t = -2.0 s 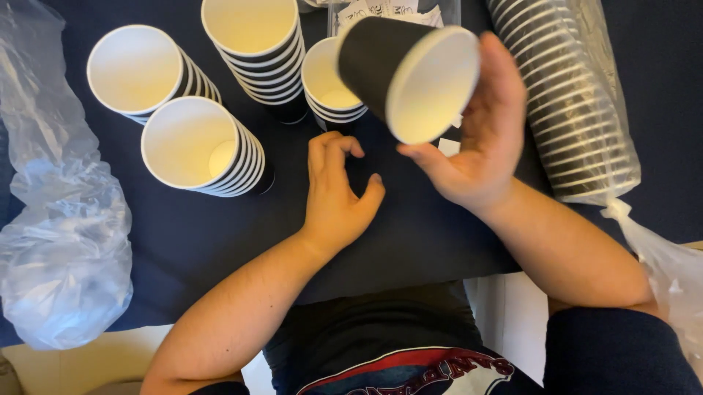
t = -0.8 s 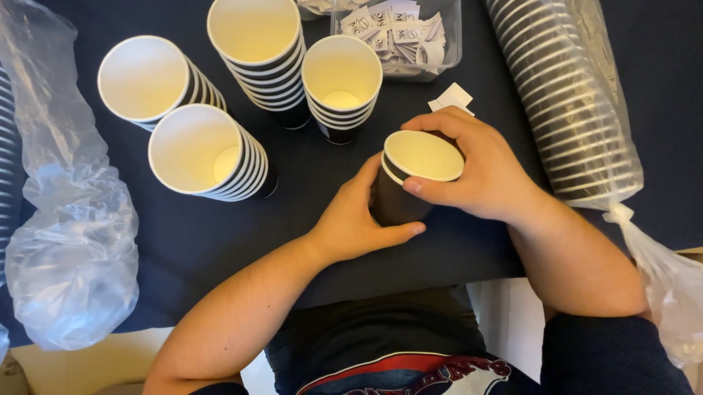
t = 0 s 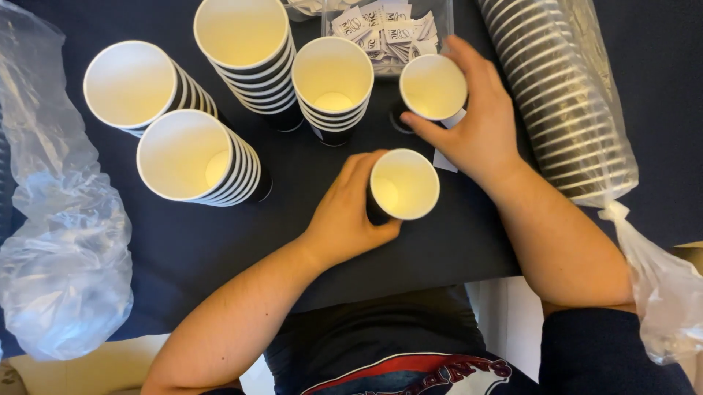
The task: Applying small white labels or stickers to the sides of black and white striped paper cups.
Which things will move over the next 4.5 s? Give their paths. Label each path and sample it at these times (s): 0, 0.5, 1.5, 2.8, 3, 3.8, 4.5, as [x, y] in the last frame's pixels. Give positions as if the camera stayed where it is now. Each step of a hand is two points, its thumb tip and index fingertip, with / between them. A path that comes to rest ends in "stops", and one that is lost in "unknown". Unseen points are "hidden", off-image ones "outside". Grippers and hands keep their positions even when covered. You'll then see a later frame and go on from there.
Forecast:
black paper cup with white inside: [333, 78] [333, 78] [333, 78] [333, 78] [333, 78] [333, 78] [295, 122]
short stack of black paper cups: [332, 115] [332, 115] [332, 115] [332, 115] [332, 115] [332, 115] [305, 150]
black paper cup with white inside: [427, 94] [441, 84] [441, 84] [441, 84] [441, 84] [423, 69] [443, 78]
black paper cup with white inside: [400, 189] [380, 171] [382, 170] [381, 169] [380, 170] [373, 165] [401, 214]
white scrap of backing paper: [455, 118] [455, 118] [475, 152] hidden hidden hidden hidden
left hand: [397, 221]/[388, 153] [388, 202]/[361, 140] [388, 203]/[361, 141] [397, 213]/[369, 154] [392, 214]/[364, 155] [385, 198]/[361, 137] [402, 245]/[405, 176]
right hand: [407, 119]/[453, 39] [444, 153]/[483, 74] [449, 166]/[447, 162] outside [360, 3]/[364, 6] [416, 104]/[415, 39] [329, 160]/[318, 101]

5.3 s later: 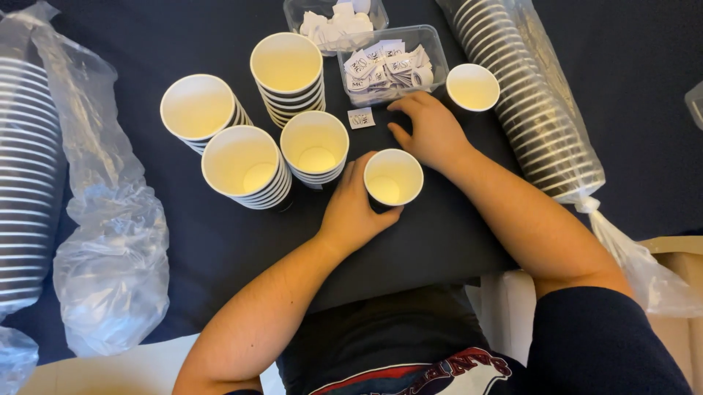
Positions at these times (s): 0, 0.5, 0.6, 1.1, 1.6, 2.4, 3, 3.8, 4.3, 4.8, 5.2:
black paper cup with white inside: [392, 181] [391, 180] [392, 178] [392, 177] [388, 176] [383, 179] [377, 190] [376, 192] [374, 186] stops
clear plastic tub of printed labels: [392, 66] [392, 66] [392, 66] [392, 66] [392, 66] [392, 66] [388, 62] [385, 86] stops
bunch of white printed labels: hidden hidden hidden [355, 66] [375, 40] [419, 181] stops
left hand: [399, 207]/[379, 152] [398, 210]/[377, 154] [399, 210]/[377, 154] [397, 208]/[377, 155] [398, 204]/[371, 153] [390, 207]/[369, 150] [383, 219]/[369, 166] [393, 222]/[365, 176] [375, 240]/[336, 234] [463, 341]/[466, 336] [458, 335]/[454, 316]
right hand: [392, 125]/[390, 109] [355, 90]/[371, 48] [355, 98]/[364, 50] [361, 84]/[380, 75] [375, 60]/[387, 55] [438, 213]/[419, 168] [396, 99]/[393, 98] [417, 201]/[416, 161] [431, 184]/[430, 171] [423, 159]/[423, 155] [417, 184]/[416, 160]

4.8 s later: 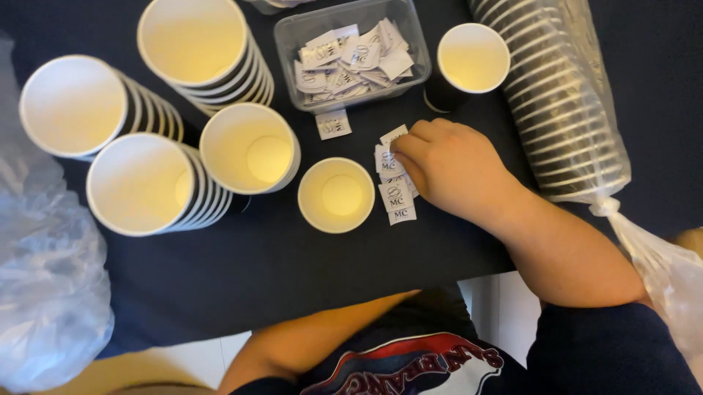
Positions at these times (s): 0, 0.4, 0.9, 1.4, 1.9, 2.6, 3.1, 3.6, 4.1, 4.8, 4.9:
black paper cup with white inside: [336, 195] [336, 195] [336, 195] [336, 195] [336, 195] [342, 155] stops
white MC logo sticker: hidden hidden hidden [378, 237] hidden hidden hidden [385, 216] [363, 214] stops
left hand: [445, 339]/[449, 331] [443, 323]/[441, 302] [431, 369]/[437, 336] [355, 258]/[353, 252] [344, 224]/[335, 219] [359, 195]/[366, 182] outside [368, 231]/[359, 220] [359, 223]/[363, 218] [339, 236]/[364, 229] [340, 236]/[365, 230]
right hand: [399, 157]/[399, 150] [392, 184]/[393, 153] [399, 183]/[394, 168] [390, 244]/[374, 228] [393, 164]/[396, 141] [402, 129]/[397, 125] [407, 137]/[399, 126] [392, 225]/[389, 218] [372, 223]/[368, 220] [372, 232]/[368, 225] [372, 233]/[367, 226]

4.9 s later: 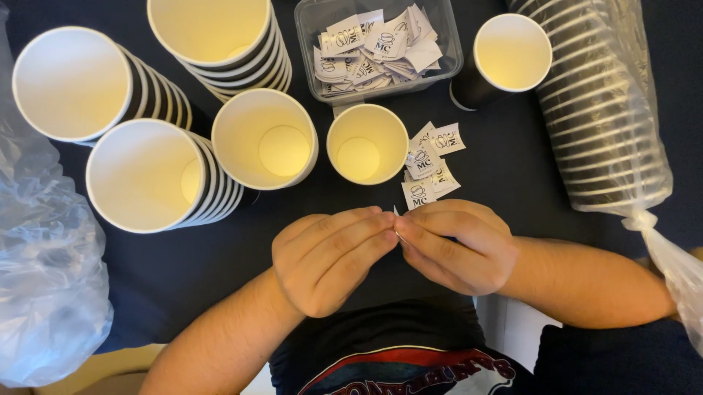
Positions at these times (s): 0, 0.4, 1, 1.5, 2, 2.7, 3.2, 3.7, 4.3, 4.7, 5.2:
white MC logo sticker: [397, 222] [397, 223] [396, 221] [399, 219] [397, 224] [397, 227] [397, 227] [398, 228] [408, 244] [405, 250] [404, 254]
left hand: [377, 240]/[401, 234] [368, 245]/[398, 236] [368, 244]/[401, 238] [368, 224]/[401, 223] [363, 232]/[396, 236] [380, 240]/[392, 244] [378, 241]/[393, 242] [378, 242]/[393, 245] [396, 244]/[405, 239] [403, 252]/[406, 247] [401, 251]/[403, 249]
right hand: [401, 235]/[397, 227] [405, 240]/[399, 231] [403, 238]/[399, 234] [405, 236]/[398, 232] [404, 244]/[399, 239] [406, 247]/[401, 237] [407, 247]/[401, 238] [409, 250]/[402, 240] [423, 244]/[418, 245] [419, 250]/[413, 249] [417, 247]/[411, 248]

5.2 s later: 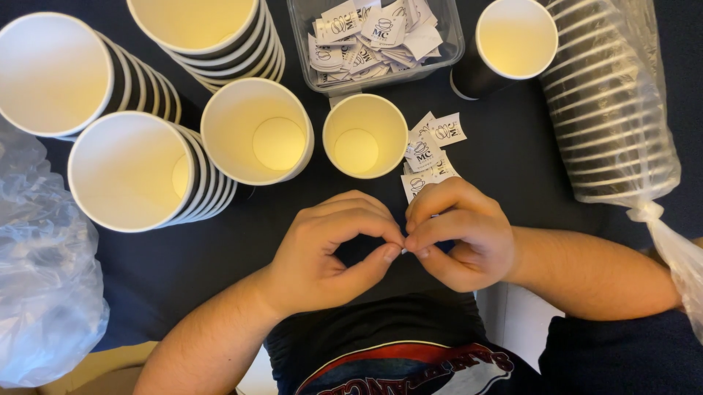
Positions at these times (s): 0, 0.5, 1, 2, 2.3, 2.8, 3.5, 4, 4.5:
white MC logo sticker: [403, 249] [400, 250] [397, 249] [394, 244] [394, 244] [396, 250] [401, 238] [396, 234] [398, 232]
left hand: [400, 247]/[402, 244] [397, 249]/[397, 249] [393, 249]/[394, 250] [392, 245]/[391, 244] [392, 244]/[391, 243] [395, 248]/[393, 249] [392, 240]/[387, 244] [393, 232]/[387, 240] [391, 228]/[384, 236]
right hand: [417, 242]/[411, 243] [416, 244]/[407, 244] [414, 246]/[404, 244] [407, 243]/[399, 239] [406, 242]/[399, 238] [411, 245]/[401, 242] [397, 250]/[410, 223] [392, 258]/[395, 217] [406, 228]/[408, 222]

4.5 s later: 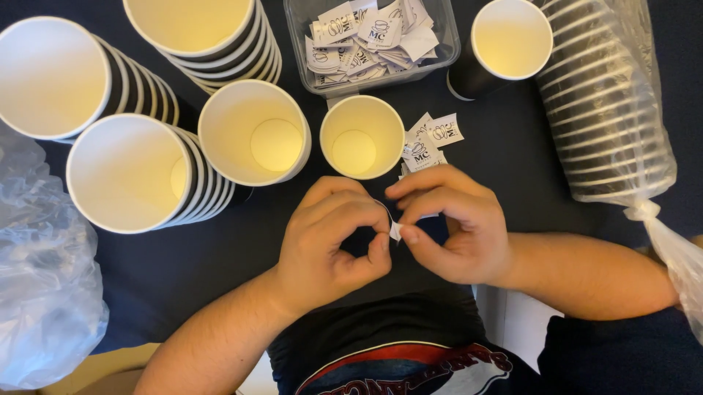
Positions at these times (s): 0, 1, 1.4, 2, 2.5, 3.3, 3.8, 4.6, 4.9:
black paper cup with white inside: [362, 137] [362, 137] [362, 137] [402, 198] [378, 215] [373, 197] [377, 188] [362, 178] [368, 185]
white MC logo sticker: [395, 230] [401, 222] [428, 153] [488, 216] [444, 210] [440, 177] [453, 181] [397, 210] [459, 185]
blank white sticker backing: [381, 208] [409, 112] stops
left hand: [388, 227]/[382, 235] [374, 223]/[373, 228] [401, 231]/[363, 175] [402, 244]/[346, 152] [399, 282]/[376, 165] [373, 229]/[380, 156] [357, 197]/[358, 137] [351, 195]/[343, 131] [358, 187]/[352, 133]
right hand: [403, 227]/[406, 221] [424, 226]/[412, 218] [439, 139]/[431, 141] [499, 186]/[485, 186] [453, 190]/[444, 183] [457, 178]/[460, 167] [449, 192]/[454, 185] [404, 214]/[416, 208] [448, 198]/[476, 186]

